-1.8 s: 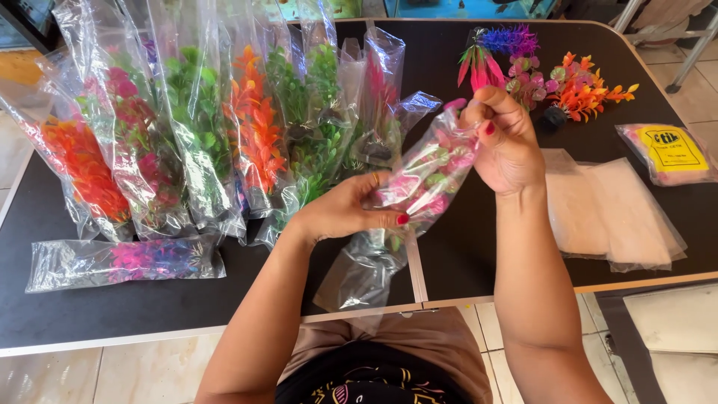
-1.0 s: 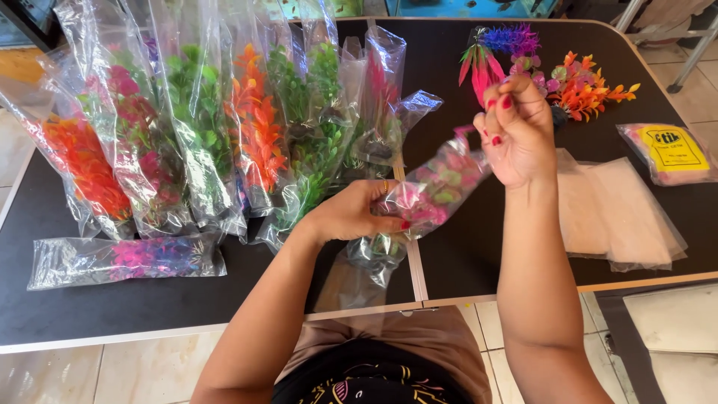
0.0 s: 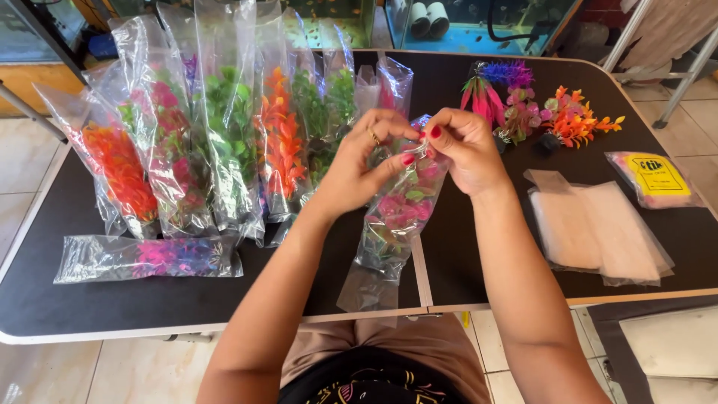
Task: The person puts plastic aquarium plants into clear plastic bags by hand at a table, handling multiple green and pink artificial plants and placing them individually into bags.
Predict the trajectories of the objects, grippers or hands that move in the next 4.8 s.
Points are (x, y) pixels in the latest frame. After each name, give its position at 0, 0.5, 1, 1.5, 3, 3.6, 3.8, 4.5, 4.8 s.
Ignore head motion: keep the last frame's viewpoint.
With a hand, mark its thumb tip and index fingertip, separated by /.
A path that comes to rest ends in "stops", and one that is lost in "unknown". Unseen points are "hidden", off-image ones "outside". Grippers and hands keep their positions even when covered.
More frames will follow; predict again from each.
clear bag with pink and green plant: (401, 208) (425, 227) (414, 205) (415, 147) (382, 161) (387, 159) (392, 149) (394, 156) (385, 148)
left hand: (415, 158)/(418, 133) (427, 184)/(400, 165) (427, 161)/(405, 163) (471, 71)/(446, 77) (378, 65)/(342, 55) (318, 81)/(308, 70) (325, 71)/(308, 62) (405, 76)/(419, 78) unknown
right hand: (427, 128)/(425, 136) (425, 121)/(424, 136) (452, 118)/(448, 150) (470, 171)/(408, 115) (416, 224)/(411, 220) (425, 233)/(417, 232) (419, 216)/(409, 205) (399, 216)/(381, 200) (391, 218)/(383, 218)

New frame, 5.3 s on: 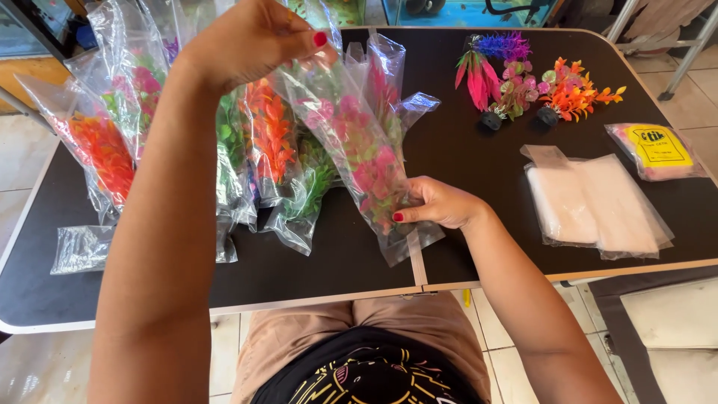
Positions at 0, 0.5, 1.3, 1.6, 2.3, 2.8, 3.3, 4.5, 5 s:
clear bag with pink and green plant: (357, 151) (370, 154) (372, 128) (376, 133) (372, 131) (416, 125) (379, 85) (370, 87) (380, 99)
left hand: (317, 42)/(322, 60) (322, 65)/(322, 84) (355, 14)/(349, 22) outside (381, 93)/(375, 85) (270, 27)/(281, 17) (382, 187)/(378, 168) (392, 242)/(391, 233) (392, 248)/(393, 234)
right hand: (393, 220)/(381, 215) (402, 218)/(389, 209) (379, 208)/(374, 209) (372, 216)/(368, 203) (381, 213)/(371, 186) (428, 208)/(423, 182) (386, 110)/(402, 91) (360, 112)/(370, 96) (448, 146)/(452, 127)

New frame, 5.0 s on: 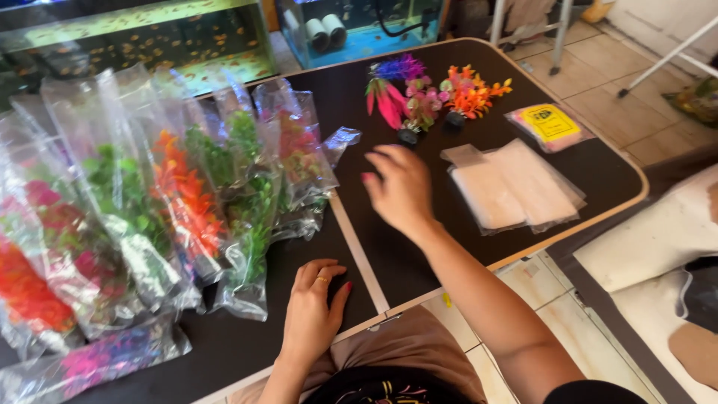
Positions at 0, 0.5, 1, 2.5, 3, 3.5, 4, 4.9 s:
narrow clear plastic bag: (463, 157) (462, 168) (376, 194) (346, 250) (328, 237) (343, 263) (333, 214) (332, 227)
left hand: (345, 285)/(342, 270) (349, 288)/(346, 273) (349, 282)/(320, 250) (330, 308)/(318, 263) (252, 265)/(255, 264) (311, 222)/(318, 211) (330, 190)/(323, 180) (329, 209)/(325, 215)
right hand: (369, 173)/(368, 156) (493, 201)/(484, 204) (406, 225)/(384, 226) (386, 191)/(383, 195) (408, 195)/(408, 198) (335, 265)/(340, 259) (320, 162)/(332, 176) (408, 137)/(414, 129)

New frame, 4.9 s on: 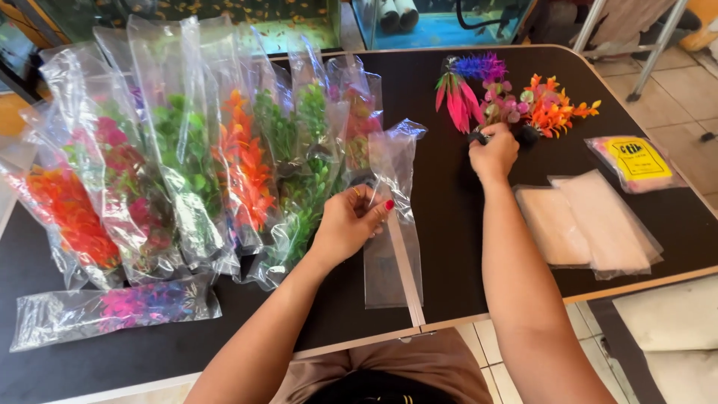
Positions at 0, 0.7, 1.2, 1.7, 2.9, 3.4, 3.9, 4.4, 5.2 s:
narrow clear plastic bag: (392, 224) (399, 229) (401, 238) (399, 253) (385, 206) (364, 194) (367, 215) (378, 235) (369, 242)
blue and purple plastic plant: (478, 67) (478, 67) (478, 67) (481, 69) (464, 71) (435, 109) (396, 125) (401, 125) (413, 128)
pink and green round-leaf plant: (500, 108) (516, 105) (512, 96) (496, 121) stops
left hand: (392, 204)/(384, 209) (404, 220)/(396, 223) (407, 226)/(401, 228) (405, 235)/(397, 238) (387, 203)/(386, 187) (363, 178)/(358, 171) (375, 187)/(368, 181) (373, 176)/(366, 181) (398, 200)/(379, 173)
right hand: (476, 141)/(484, 134) (484, 140)/(487, 128) (471, 127)/(509, 109) (452, 84)/(450, 42) (478, 113)/(497, 102) (418, 146)/(424, 137) (394, 170)/(385, 161) (396, 168)/(395, 164) (404, 174)/(401, 168)

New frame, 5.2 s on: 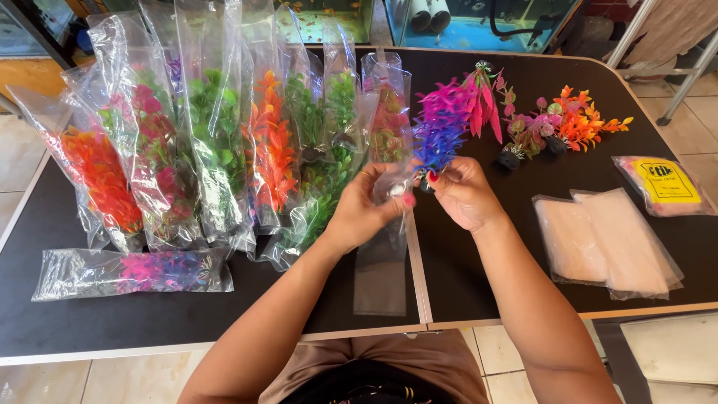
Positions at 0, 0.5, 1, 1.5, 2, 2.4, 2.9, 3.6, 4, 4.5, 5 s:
narrow clear plastic bag: (384, 238) (391, 222) (384, 250) (383, 252) (388, 253) (387, 254) (379, 259) (378, 263) (393, 274) (386, 272) (372, 260)
blue and purple plastic plant: (441, 129) (471, 113) (438, 126) (498, 122) (494, 145) (467, 150) (436, 146) (403, 136) (395, 143) (402, 145) (392, 149)
left hand: (418, 200)/(400, 171) (407, 198)/(395, 222) (408, 190)/(403, 182) (411, 196)/(402, 192) (414, 204)/(401, 199) (419, 206)/(405, 200) (413, 200)/(397, 183) (397, 177)/(378, 155) (400, 180)/(386, 182) (396, 179)/(384, 187) (392, 180)/(380, 187)
right hand: (426, 174)/(424, 168) (445, 158)/(441, 153) (423, 172)/(420, 167) (449, 154)/(451, 138) (435, 168)/(453, 145) (415, 174)/(432, 162) (406, 181)/(425, 178) (398, 197)/(411, 157) (405, 189)/(414, 157) (418, 186)/(424, 155) (404, 185)/(398, 172)

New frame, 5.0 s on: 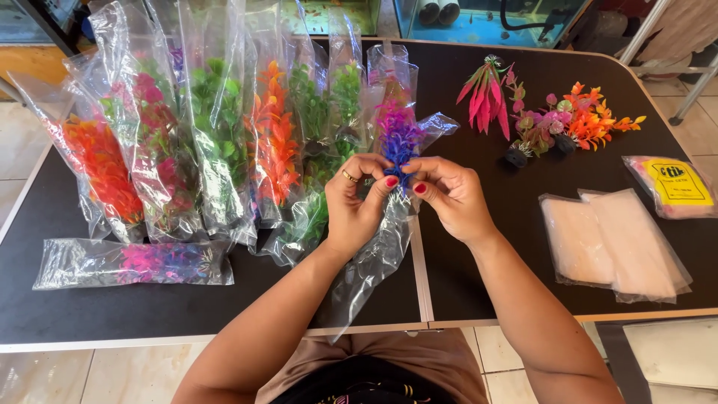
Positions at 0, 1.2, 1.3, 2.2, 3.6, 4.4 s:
narrow clear plastic bag: (376, 256) (382, 259) (380, 257) (377, 267) (403, 256) (396, 261)
blue and purple plastic plant: (398, 144) (406, 147) (400, 143) (402, 147) (417, 137) (416, 148)
left hand: (398, 175)/(385, 182) (400, 176)/(396, 177) (391, 168)/(389, 169) (391, 168)/(386, 179) (396, 174)/(393, 175) (408, 192)/(400, 171)
right hand: (410, 181)/(403, 167) (429, 170)/(429, 167) (430, 181)/(421, 158) (408, 177)/(407, 185) (443, 156)/(435, 165) (433, 163)/(424, 173)

